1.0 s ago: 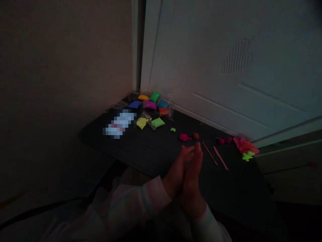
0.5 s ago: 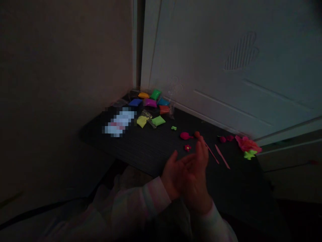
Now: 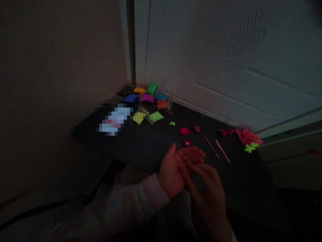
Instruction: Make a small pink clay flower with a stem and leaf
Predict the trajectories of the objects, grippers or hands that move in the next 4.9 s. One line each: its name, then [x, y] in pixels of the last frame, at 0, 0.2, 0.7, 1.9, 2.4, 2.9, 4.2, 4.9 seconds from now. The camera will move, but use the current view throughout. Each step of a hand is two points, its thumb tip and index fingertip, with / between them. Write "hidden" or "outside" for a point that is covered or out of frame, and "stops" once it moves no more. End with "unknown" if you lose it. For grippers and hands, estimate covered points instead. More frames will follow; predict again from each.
small pink clay petal ball: [180, 169] [180, 167] [200, 144] [191, 145] hidden hidden hidden hidden
left hand: [175, 143]/[195, 149] [174, 143]/[196, 150] [190, 141]/[190, 133] [189, 146]/[197, 138] [190, 146]/[196, 139] [188, 148]/[196, 137] [188, 144]/[194, 138] [189, 146]/[191, 143]
right hand: [188, 176]/[189, 167] [182, 174]/[180, 167] [200, 148]/[198, 145] [195, 148]/[192, 146] [195, 148]/[193, 146] [194, 148]/[192, 145] stops

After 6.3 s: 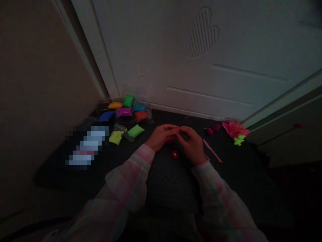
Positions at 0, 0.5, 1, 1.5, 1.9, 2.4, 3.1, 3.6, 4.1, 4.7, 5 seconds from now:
orange-brown clay lump: [175, 131] [176, 132] [176, 133] [166, 125] hidden hidden [171, 126] stops
orange-brown clay stem: hidden hidden [181, 133] [182, 133] [187, 134] hidden hidden [182, 179] stops
left hand: [179, 130]/[178, 129] [179, 128]/[179, 131] [181, 132]/[179, 131] [169, 126]/[170, 121] [171, 132]/[175, 124] [173, 129]/[174, 127] [177, 148]/[175, 141] [175, 160]/[175, 152] [179, 158]/[180, 147] stops
right hand: [177, 135]/[177, 131] [180, 133]/[180, 130] [180, 135]/[181, 133] [186, 134]/[184, 131] [187, 136]/[187, 134] [182, 192]/[179, 177] [181, 196]/[178, 176] [179, 159]/[178, 154] [183, 154]/[182, 152] stops

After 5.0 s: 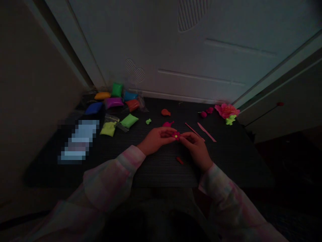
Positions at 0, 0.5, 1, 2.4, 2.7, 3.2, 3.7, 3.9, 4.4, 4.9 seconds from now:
left hand: [176, 141]/[177, 133] [175, 137]/[176, 131] [175, 135]/[177, 130] [163, 125]/[165, 126] stops
right hand: [179, 138]/[180, 137] [179, 141]/[180, 134] [179, 140]/[178, 133] [174, 180]/[172, 159] [175, 177]/[174, 156] [182, 140]/[181, 135] [170, 145]/[170, 141] [167, 145]/[168, 142] [167, 144]/[171, 139] [162, 148]/[165, 143]

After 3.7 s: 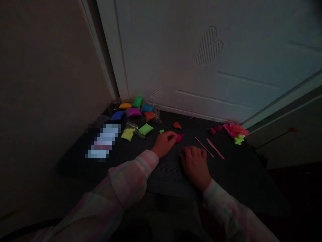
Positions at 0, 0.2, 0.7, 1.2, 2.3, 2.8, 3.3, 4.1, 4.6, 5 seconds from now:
left hand: [177, 137]/[178, 139] [177, 137]/[178, 139] [176, 136]/[178, 138] [177, 136]/[178, 139] [175, 134]/[175, 136] [174, 134]/[175, 136] [174, 134]/[175, 136] [174, 134]/[175, 136] [176, 137]/[177, 139] [181, 172]/[182, 165]
right hand: [181, 155]/[181, 151] [178, 155]/[180, 152] [179, 154]/[182, 150] [174, 157]/[177, 153] [170, 164]/[173, 168] [171, 160]/[174, 162] [169, 161]/[172, 164] [167, 160]/[171, 163] [202, 147]/[200, 153] [206, 150]/[207, 147]

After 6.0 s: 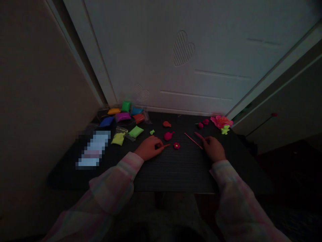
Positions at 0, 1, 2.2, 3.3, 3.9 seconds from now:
pink plastic clay knife: [202, 138] [169, 150] [200, 136] [202, 137] [203, 137]
left hand: [163, 149]/[161, 149] [163, 152]/[161, 153] [158, 137]/[158, 137] [168, 125]/[166, 122] [164, 125]/[168, 122]
right hand: [203, 139]/[203, 141] [172, 155]/[168, 150] [198, 138]/[197, 139] stops

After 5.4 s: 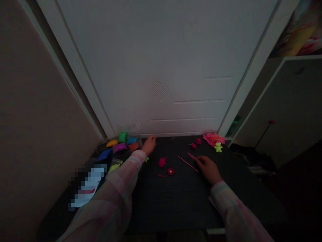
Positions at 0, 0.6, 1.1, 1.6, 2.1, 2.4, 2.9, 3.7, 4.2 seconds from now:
orange-brown clay lump: hidden [152, 143] [152, 143] [152, 142] hidden hidden hidden hidden [156, 151]

